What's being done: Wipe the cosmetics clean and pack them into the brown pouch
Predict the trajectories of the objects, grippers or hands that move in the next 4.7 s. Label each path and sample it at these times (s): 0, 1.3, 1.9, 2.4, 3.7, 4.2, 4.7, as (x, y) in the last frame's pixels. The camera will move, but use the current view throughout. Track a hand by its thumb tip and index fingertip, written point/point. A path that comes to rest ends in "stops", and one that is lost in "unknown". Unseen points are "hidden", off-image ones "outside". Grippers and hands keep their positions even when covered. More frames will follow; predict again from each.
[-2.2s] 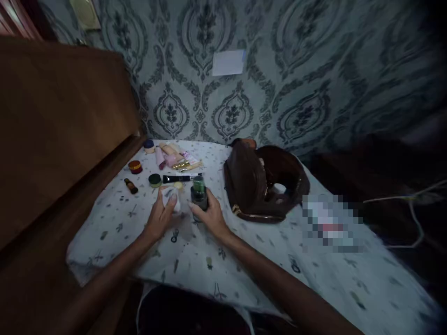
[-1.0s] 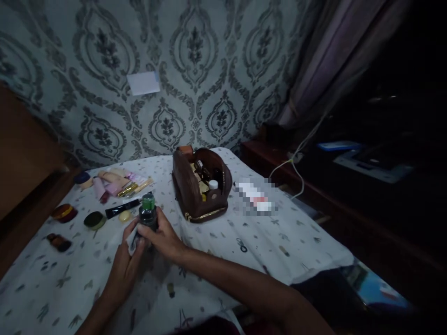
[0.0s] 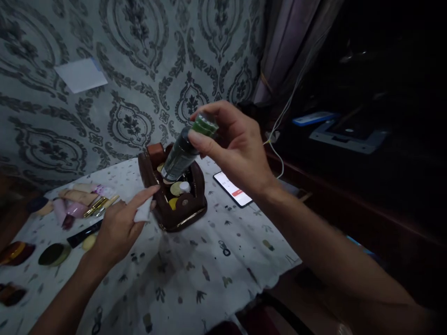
dark bottle with green cap: (186, 151) (159, 173) (161, 178) (159, 180) (158, 176) (129, 182) hidden
white wipe: hidden (149, 213) (149, 214) (149, 213) (146, 213) (124, 239) (104, 263)
right hand: (191, 130)/(186, 123) (154, 169)/(150, 166) (159, 176)/(155, 174) (158, 178)/(153, 173) (166, 171)/(158, 168) outside outside

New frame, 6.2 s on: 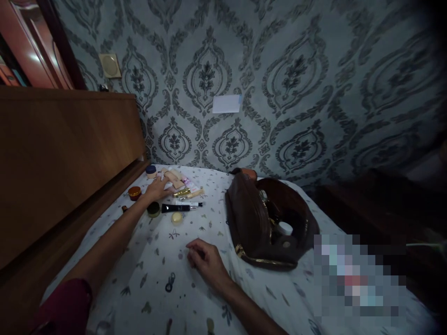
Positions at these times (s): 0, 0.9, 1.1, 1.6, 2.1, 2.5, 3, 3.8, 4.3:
left hand: (171, 190)/(169, 182) (177, 185)/(175, 182) (191, 187)/(197, 184) (186, 189)/(190, 187) unknown

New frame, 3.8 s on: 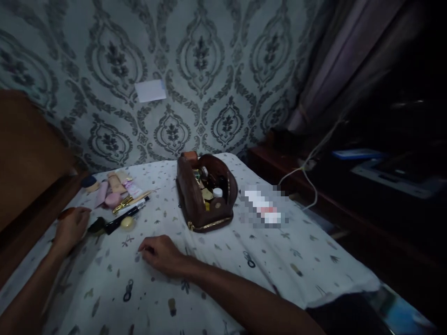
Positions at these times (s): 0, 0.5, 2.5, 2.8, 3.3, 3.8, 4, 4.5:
white wipe: hidden hidden hidden hidden hidden (124, 218) (141, 239) (141, 245)
cream jar with blue lid: (90, 184) (90, 184) (90, 184) (90, 184) (91, 182) (131, 214) (149, 237) (145, 245)
left hand: (88, 211)/(91, 213) (93, 215)/(97, 220) (79, 202)/(75, 211) (72, 191)/(71, 192) (99, 178)/(95, 176) (132, 215)/(134, 207) (149, 236)/(145, 232) (138, 224)/(145, 221)
right hand: (144, 254)/(136, 253) (145, 253)/(137, 252) (142, 249)/(137, 254) (142, 248)/(138, 254) (145, 249)/(139, 253) (136, 248)/(140, 222) (145, 250)/(145, 227) (139, 259)/(141, 237)

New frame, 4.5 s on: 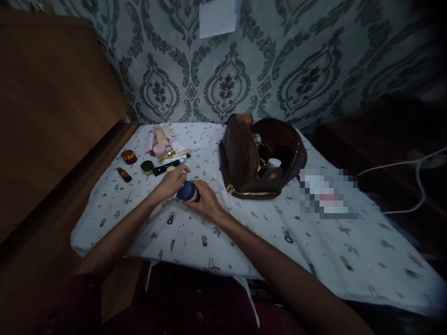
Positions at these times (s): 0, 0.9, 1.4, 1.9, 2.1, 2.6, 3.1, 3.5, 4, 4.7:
white wipe: (188, 191) (187, 201) (179, 186) (180, 189) (184, 191) (185, 191) (189, 187) (186, 189) (185, 183) (193, 187)
cream jar with blue lid: (187, 193) (193, 194) (185, 194) (191, 192) (192, 192) (191, 197) (194, 196) (192, 196) (191, 194) (200, 190)
left hand: (185, 174)/(190, 174) (180, 203)/(190, 186) (184, 176)/(188, 172) (185, 188)/(185, 172) (191, 200)/(189, 180) (194, 192)/(190, 186) (196, 187)/(192, 188) (194, 188)/(193, 188) (193, 184)/(188, 189) (194, 189)/(194, 170)
right hand: (182, 202)/(185, 185) (185, 201)/(186, 188) (182, 204)/(183, 187) (182, 202)/(186, 188) (183, 204)/(186, 193) (182, 209)/(187, 194) (185, 204)/(189, 191) (185, 204)/(189, 194) (187, 203)/(188, 191) (199, 179)/(191, 181)

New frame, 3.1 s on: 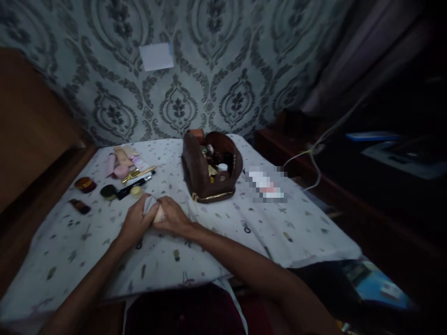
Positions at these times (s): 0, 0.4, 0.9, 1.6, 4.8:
cream jar with blue lid: (158, 212) (157, 213) (156, 211) (163, 204) (198, 139)
left hand: (157, 203)/(155, 204) (155, 204)/(155, 205) (154, 200)/(150, 207) (155, 205)/(153, 186) unknown
right hand: (151, 223)/(153, 209) (150, 223)/(153, 211) (152, 221)/(152, 208) (157, 194)/(152, 197) (206, 151)/(201, 135)

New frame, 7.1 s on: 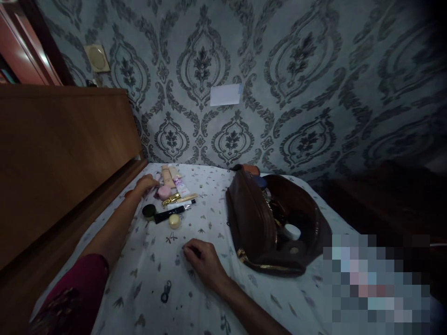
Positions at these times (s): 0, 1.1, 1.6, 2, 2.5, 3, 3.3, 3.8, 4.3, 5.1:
white wipe: hidden (176, 250) (174, 224) (161, 228) (170, 240) (161, 227) (172, 233) (170, 230) (177, 266) (178, 274)
pink tube with silver cap: (152, 187) (193, 263) (182, 282) (175, 261) (184, 251) (175, 253) (187, 248) (176, 249) (174, 265) (163, 265)
left hand: (160, 186)/(153, 183) (175, 235)/(183, 228) (182, 222)/(181, 218) (156, 212)/(168, 220) (189, 244)/(182, 229) (179, 229)/(176, 226) (195, 242)/(184, 221) (183, 242)/(180, 223) (180, 280)/(182, 261) (165, 282)/(182, 262)
right hand: (186, 249)/(182, 256) (193, 236)/(180, 247) (177, 268)/(172, 268) (174, 267)/(173, 258) (176, 267)/(181, 240) (168, 278)/(178, 246) (181, 272)/(186, 245) (168, 284)/(176, 249) (177, 271)/(181, 259) (186, 271)/(181, 263)

